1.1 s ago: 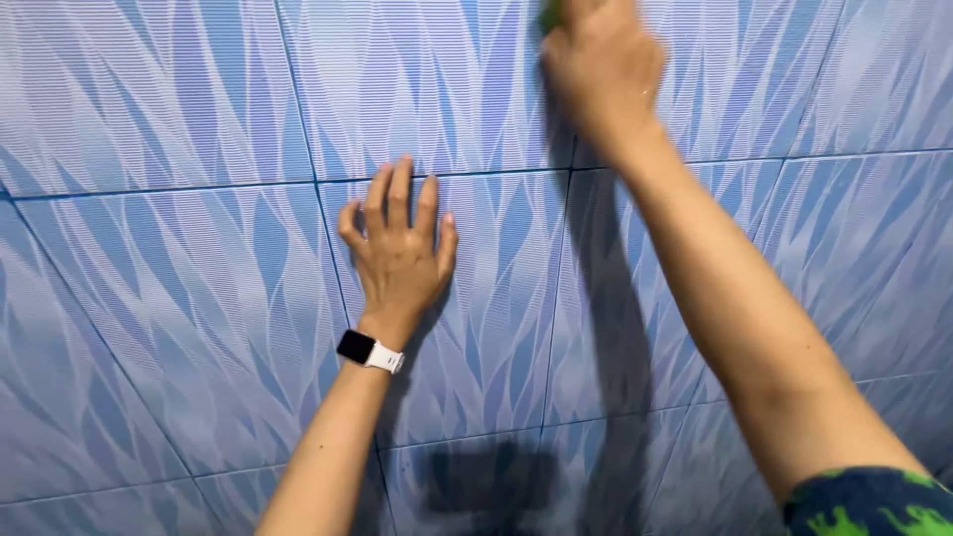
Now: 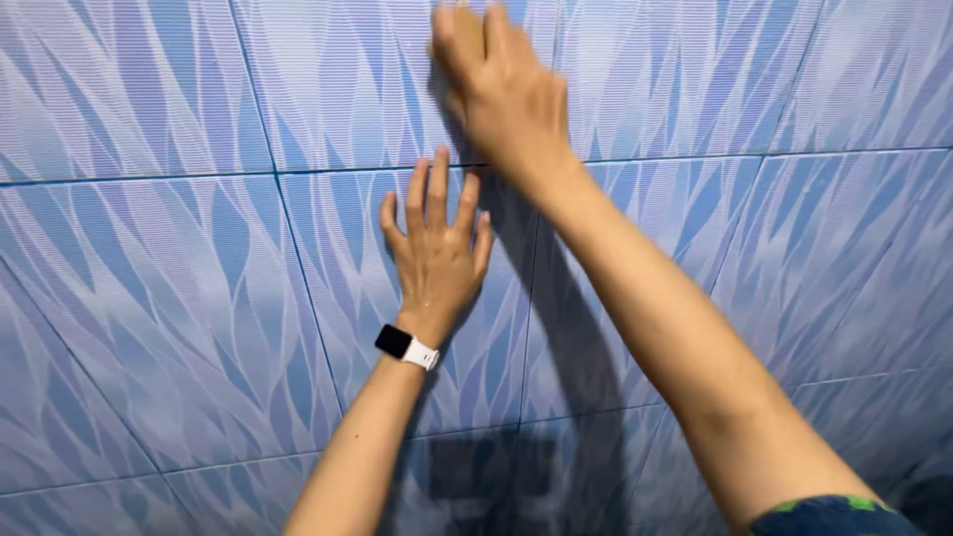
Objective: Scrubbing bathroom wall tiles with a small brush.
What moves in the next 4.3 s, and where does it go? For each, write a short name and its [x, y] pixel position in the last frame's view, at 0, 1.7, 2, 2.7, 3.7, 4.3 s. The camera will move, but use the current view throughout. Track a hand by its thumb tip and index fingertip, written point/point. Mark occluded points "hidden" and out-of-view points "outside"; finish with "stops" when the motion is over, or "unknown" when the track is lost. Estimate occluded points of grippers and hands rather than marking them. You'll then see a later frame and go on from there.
small green scrub brush: [463, 33] hidden hidden [690, 194] [782, 223] [897, 175]
left hand: [484, 218]/[473, 171] [415, 238]/[397, 192] [446, 244]/[433, 197] [607, 273]/[618, 236] [622, 296]/[630, 270] [635, 239]/[641, 207]

